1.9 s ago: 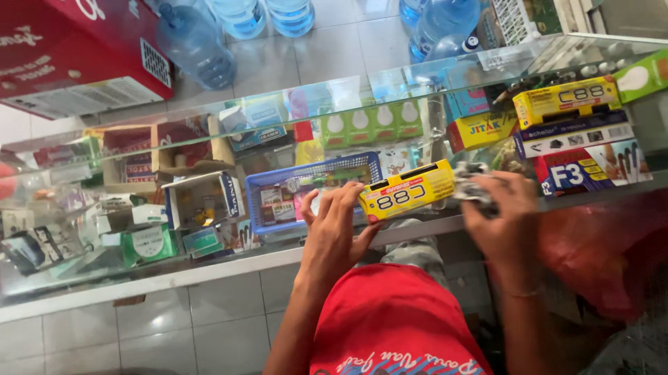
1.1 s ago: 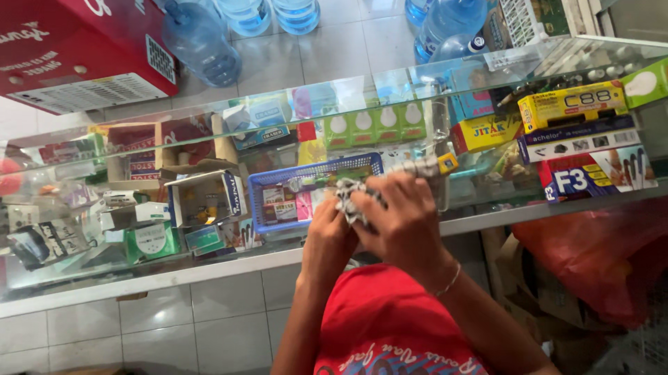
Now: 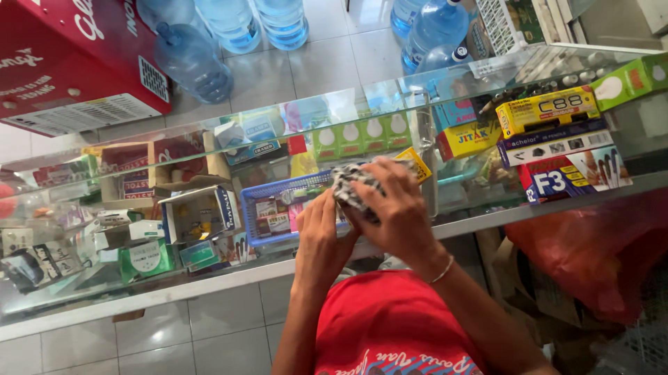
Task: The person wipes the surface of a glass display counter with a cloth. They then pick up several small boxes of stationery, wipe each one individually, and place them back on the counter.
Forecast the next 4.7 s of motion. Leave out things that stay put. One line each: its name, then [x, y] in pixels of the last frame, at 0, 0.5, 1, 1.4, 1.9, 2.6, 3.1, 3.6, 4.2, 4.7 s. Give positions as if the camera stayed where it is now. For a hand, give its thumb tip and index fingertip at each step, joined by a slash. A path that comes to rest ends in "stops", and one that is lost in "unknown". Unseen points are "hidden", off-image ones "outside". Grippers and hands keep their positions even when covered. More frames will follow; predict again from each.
yellow C88 pen box: [390, 177] [383, 187] [381, 189] [385, 184] [386, 184] [381, 192] [386, 195] [389, 194] [380, 199] [387, 195]
black and white checkered cloth: [361, 185] [477, 157] [444, 175] [349, 205] [357, 207] [407, 194] [401, 207] [404, 194] [388, 169] [417, 163]
left hand: [355, 224]/[335, 187] [363, 226]/[333, 184] [361, 226]/[332, 185] [354, 230]/[325, 183] [355, 228]/[336, 183] [361, 231]/[349, 198] [362, 236]/[351, 201] [367, 233]/[353, 199] [368, 233]/[341, 191] [369, 230]/[336, 187]
right hand: [350, 206]/[355, 180] [466, 158]/[473, 135] [425, 183]/[437, 155] [360, 229]/[353, 200] [370, 224]/[364, 198] [404, 212]/[406, 189] [400, 224]/[401, 200] [397, 215]/[398, 190] [379, 192]/[383, 167] [409, 181]/[413, 153]

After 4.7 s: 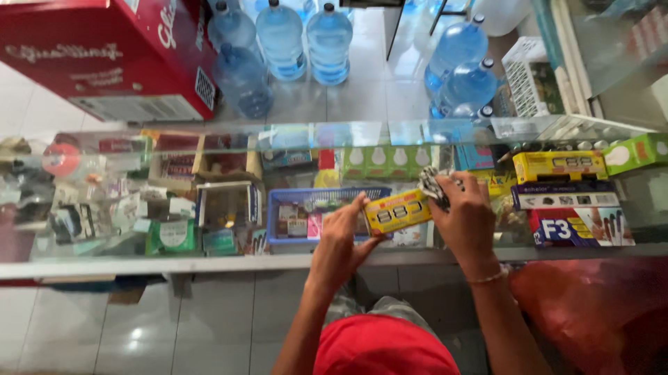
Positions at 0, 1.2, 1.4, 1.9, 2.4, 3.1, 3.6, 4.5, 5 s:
yellow C88 pen box: [405, 209] [408, 206] [400, 211] [391, 210] [407, 199] [409, 186] [400, 216] [413, 194] [408, 206]
black and white checkered cloth: [436, 186] [382, 226] [426, 207] [407, 200] [420, 209] [421, 197] [424, 194] [444, 200] [452, 195]
left hand: [383, 239]/[361, 193] [371, 237]/[364, 202] [379, 236]/[366, 203] [376, 239]/[358, 197] [377, 235]/[375, 204] [387, 235]/[382, 205] [374, 219]/[374, 210] [377, 225]/[370, 189] [386, 232]/[368, 188]
right hand: [427, 202]/[433, 177] [385, 241]/[386, 219] [408, 216]/[416, 198] [384, 216]/[393, 196] [402, 237]/[401, 217] [403, 222]/[402, 198] [419, 213]/[422, 189] [398, 231]/[393, 211] [440, 203]/[447, 182]

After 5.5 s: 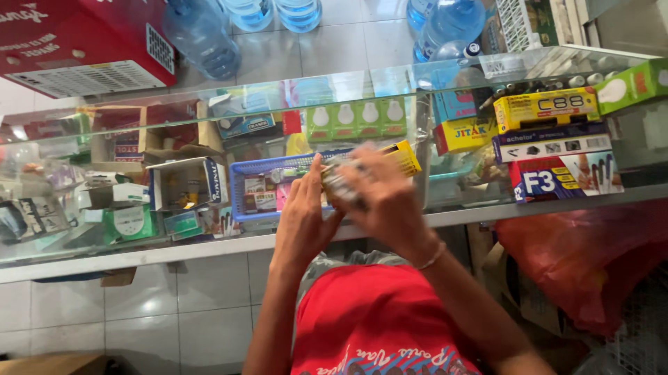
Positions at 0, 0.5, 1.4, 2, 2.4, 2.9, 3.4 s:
yellow C88 pen box: [376, 168] [363, 178] [370, 174] [364, 177] [374, 169] [373, 170] [369, 172]
black and white checkered cloth: [347, 181] [397, 148] [445, 165] [403, 151] [347, 192] [342, 180] [358, 177]
right hand: [341, 194]/[346, 166] [381, 164]/[385, 145] [432, 162]/[437, 143] [393, 168]/[393, 143] [358, 212]/[346, 191] [337, 210]/[334, 189] [357, 196]/[345, 178]

